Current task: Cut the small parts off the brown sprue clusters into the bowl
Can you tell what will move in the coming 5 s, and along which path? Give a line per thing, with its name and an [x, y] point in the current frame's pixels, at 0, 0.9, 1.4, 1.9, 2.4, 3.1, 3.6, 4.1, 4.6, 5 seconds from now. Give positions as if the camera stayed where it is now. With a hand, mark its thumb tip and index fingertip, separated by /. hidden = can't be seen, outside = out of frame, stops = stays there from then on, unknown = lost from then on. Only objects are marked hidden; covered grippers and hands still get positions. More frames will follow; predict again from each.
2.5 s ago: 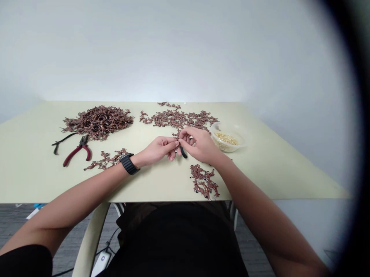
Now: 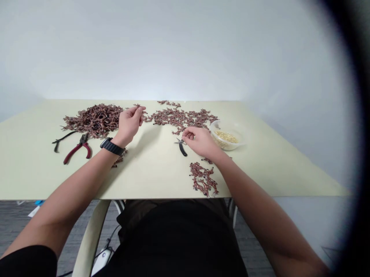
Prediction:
small brown sprue cluster: [139, 108] [156, 122] [171, 130] [180, 137] [180, 136] [177, 137] stops
left hand: [144, 108]/[147, 112] [158, 122]/[160, 127] [172, 128]/[175, 134] [181, 137]/[180, 150] [181, 138]/[179, 150] [179, 139]/[178, 139] [180, 138]/[177, 142] [181, 140]/[180, 148] [181, 141]/[178, 149] [176, 143]/[177, 147]
right hand: [184, 138]/[182, 140] [220, 133]/[218, 132] [200, 125]/[199, 126] [184, 132]/[184, 135] [184, 133]/[183, 135] [178, 138]/[180, 143] stops

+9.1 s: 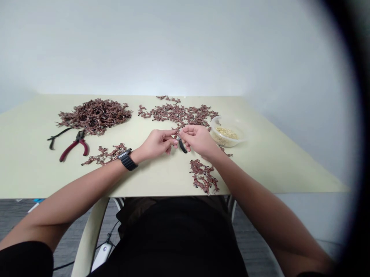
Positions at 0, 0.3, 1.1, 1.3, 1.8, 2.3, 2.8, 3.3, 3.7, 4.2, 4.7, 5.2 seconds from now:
left hand: [180, 143]/[181, 140] [182, 143]/[181, 143] [181, 141]/[180, 145] [181, 141]/[180, 144] [180, 140]/[179, 145] [180, 143]/[177, 148] [181, 143]/[178, 149] [182, 142]/[179, 145] [180, 141]/[179, 143] [181, 140]/[178, 147] [176, 140]/[181, 134] [183, 140]/[179, 147]

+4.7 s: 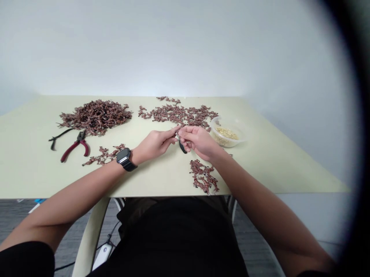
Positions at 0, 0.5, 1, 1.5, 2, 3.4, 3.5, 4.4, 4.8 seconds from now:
left hand: [176, 140]/[181, 135] [183, 140]/[179, 147] [182, 140]/[180, 139] [181, 140]/[177, 137] [178, 142]/[175, 137] [180, 142]/[176, 140] [180, 139]/[176, 138] stops

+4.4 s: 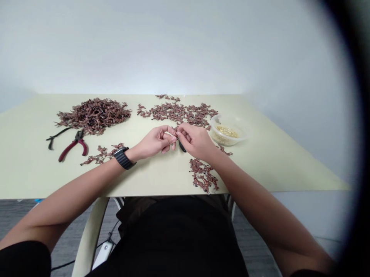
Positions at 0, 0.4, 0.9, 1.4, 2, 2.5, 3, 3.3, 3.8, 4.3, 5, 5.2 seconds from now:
black-handled pliers: [182, 145] [182, 145] [182, 145] [188, 127] [177, 131] [178, 132] [184, 128] [184, 130] [181, 133] [182, 133] [181, 129] [181, 129]
small brown sprue cluster: [176, 133] [176, 132] [177, 132] [166, 128] [172, 135] [174, 136] [170, 129] [169, 127] [169, 130] [169, 131] [170, 127] [170, 127]
left hand: [181, 137]/[176, 137] [176, 141]/[175, 135] [176, 138]/[175, 131] [170, 126]/[166, 130] [176, 134]/[174, 140] [179, 136]/[175, 143] [175, 133]/[168, 137] [168, 129]/[172, 132] [168, 132]/[170, 137] [168, 132]/[170, 138] [167, 127]/[168, 130] [169, 128]/[168, 133]
right hand: [180, 134]/[180, 137] [177, 131]/[181, 136] [179, 129]/[184, 137] [192, 126]/[194, 132] [173, 143]/[180, 123] [175, 143]/[179, 131] [181, 129]/[187, 133] [182, 133]/[183, 128] [181, 137]/[181, 131] [181, 137]/[182, 132] [180, 133]/[183, 128] [179, 132]/[183, 129]

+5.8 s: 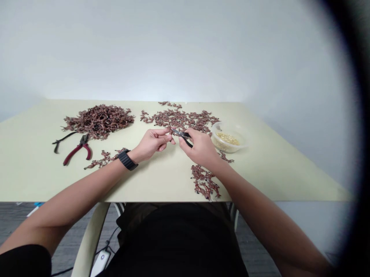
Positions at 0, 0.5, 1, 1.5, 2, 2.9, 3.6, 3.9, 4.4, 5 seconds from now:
black-handled pliers: [184, 136] [183, 135] [187, 134] [186, 134] [192, 132] [188, 136] [185, 139] [191, 133] [187, 135] [187, 136]
left hand: [174, 136]/[176, 136] [169, 131]/[172, 124] [172, 133]/[174, 136] [174, 136]/[175, 138] [172, 132]/[175, 129] [172, 135]/[175, 137] [168, 136]/[174, 132] [171, 132]/[173, 131] [172, 138]/[173, 140] [169, 141]/[165, 143]
right hand: [180, 139]/[184, 140] [181, 136]/[184, 143] [185, 138]/[187, 131] [183, 138]/[186, 138] [185, 134]/[188, 135] [185, 138]/[185, 134] [183, 136]/[186, 147] [186, 134]/[189, 139] [185, 139]/[184, 133] [185, 139]/[185, 134]

